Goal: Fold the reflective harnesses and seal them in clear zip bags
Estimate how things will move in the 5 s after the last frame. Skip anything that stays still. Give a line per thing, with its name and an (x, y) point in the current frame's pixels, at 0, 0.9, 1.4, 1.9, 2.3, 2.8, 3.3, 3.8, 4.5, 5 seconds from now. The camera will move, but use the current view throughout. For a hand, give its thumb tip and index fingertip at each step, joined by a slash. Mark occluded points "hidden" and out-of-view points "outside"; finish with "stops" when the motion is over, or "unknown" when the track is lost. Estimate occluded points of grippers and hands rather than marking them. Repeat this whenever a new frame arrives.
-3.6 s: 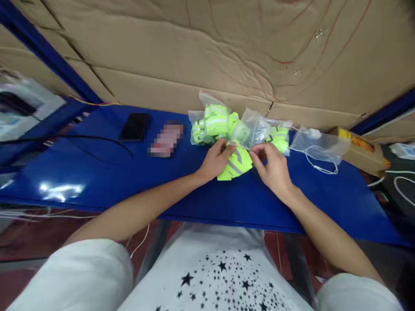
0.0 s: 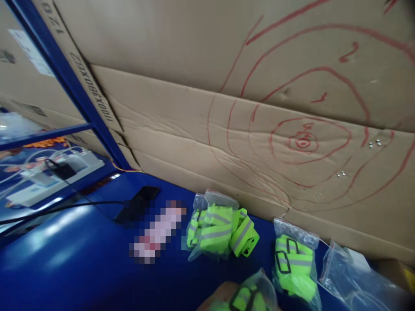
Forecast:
clear zip bag: hidden hidden hidden hidden (239, 308) outside outside outside outside outside

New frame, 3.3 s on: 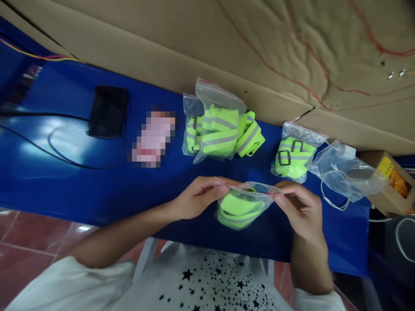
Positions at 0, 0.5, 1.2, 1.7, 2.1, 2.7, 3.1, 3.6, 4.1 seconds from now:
folded neon reflective harness: (239, 209) (233, 203) (230, 206) (230, 212) (230, 215) (230, 213) stops
clear zip bag: (243, 204) (236, 197) (231, 199) (231, 206) stops
left hand: (231, 186)/(245, 186) (229, 172)/(236, 177) (232, 178)/(237, 178) (233, 183)/(241, 182) (235, 189)/(243, 182) (234, 184)/(241, 185) (234, 184)/(239, 189) (232, 180)/(236, 184) (229, 180)/(234, 187)
right hand: (274, 197)/(275, 199) (263, 186)/(265, 189) (252, 186)/(254, 189) (247, 190)/(249, 193) (246, 192)/(248, 195) (244, 194)/(243, 193) (237, 189)/(242, 194) (237, 188)/(239, 190) (236, 187)/(237, 189)

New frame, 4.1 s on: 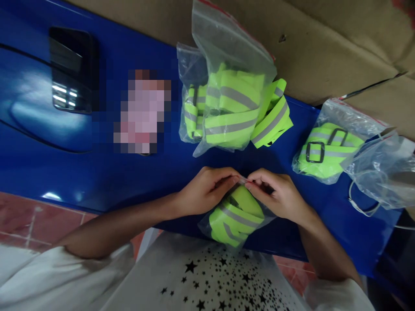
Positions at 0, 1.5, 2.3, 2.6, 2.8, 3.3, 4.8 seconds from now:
folded neon reflective harness: (236, 216) (238, 210) (276, 169) (272, 169) stops
clear zip bag: (237, 213) (244, 204) (279, 168) (275, 160) stops
neon reflective harness with black buckle: (272, 116) (270, 117) (340, 192) (300, 214) (271, 219) (258, 246) (230, 273)
left hand: (240, 179)/(244, 185) (238, 224)/(232, 184) (280, 163)/(270, 142) (285, 259)/(307, 191) (283, 289)/(289, 197) (251, 293)/(257, 223) (210, 252)/(237, 248)
right hand: (247, 187)/(248, 188) (268, 123)/(284, 90) (384, 204)/(370, 177) (319, 216)/(302, 194) (305, 214)/(294, 187) (255, 271)/(274, 232) (244, 283)/(248, 304)

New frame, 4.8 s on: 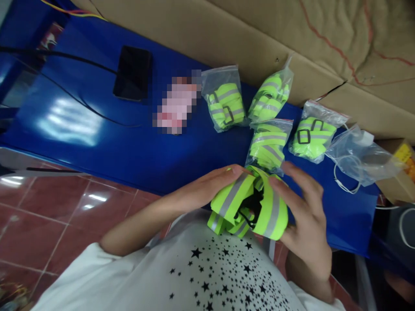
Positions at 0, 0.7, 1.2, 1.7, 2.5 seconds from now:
neon reflective harness with black buckle: (250, 204) (264, 175) (264, 181) (264, 168) (250, 185)
left hand: (243, 163)/(255, 179) (266, 173)/(262, 142) (252, 134)/(264, 152) (233, 171)/(234, 155) (265, 161)/(270, 154)
right hand: (261, 209)/(270, 183) (287, 184)/(304, 139) (290, 187)/(285, 154) (327, 167)/(330, 161) (272, 172)/(278, 150)

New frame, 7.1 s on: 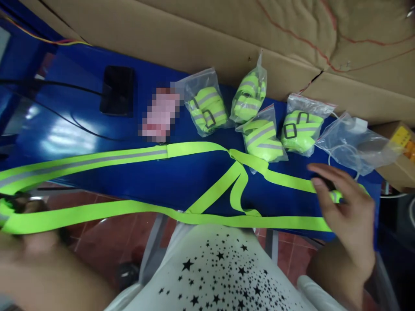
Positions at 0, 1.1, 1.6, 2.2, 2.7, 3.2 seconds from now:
neon reflective harness with black buckle: (217, 186) (248, 191) (252, 171) (255, 163) (257, 166) (310, 176)
right hand: (316, 182)/(312, 167) (388, 196)/(367, 192) (296, 174)/(291, 165) (294, 172)/(293, 154) (300, 172)/(298, 154) (387, 173)/outside

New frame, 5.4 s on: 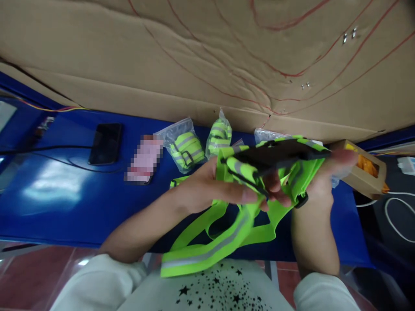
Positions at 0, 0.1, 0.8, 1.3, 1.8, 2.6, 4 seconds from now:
neon reflective harness with black buckle: (253, 186) (249, 182) (253, 187) (245, 183) (235, 191) (240, 177) (237, 181)
left hand: (260, 210)/(272, 189) (246, 191)/(262, 185) (268, 197)/(278, 169) (265, 182)/(264, 151) (266, 191)/(267, 171) (259, 176)/(253, 144) (242, 157)/(239, 118)

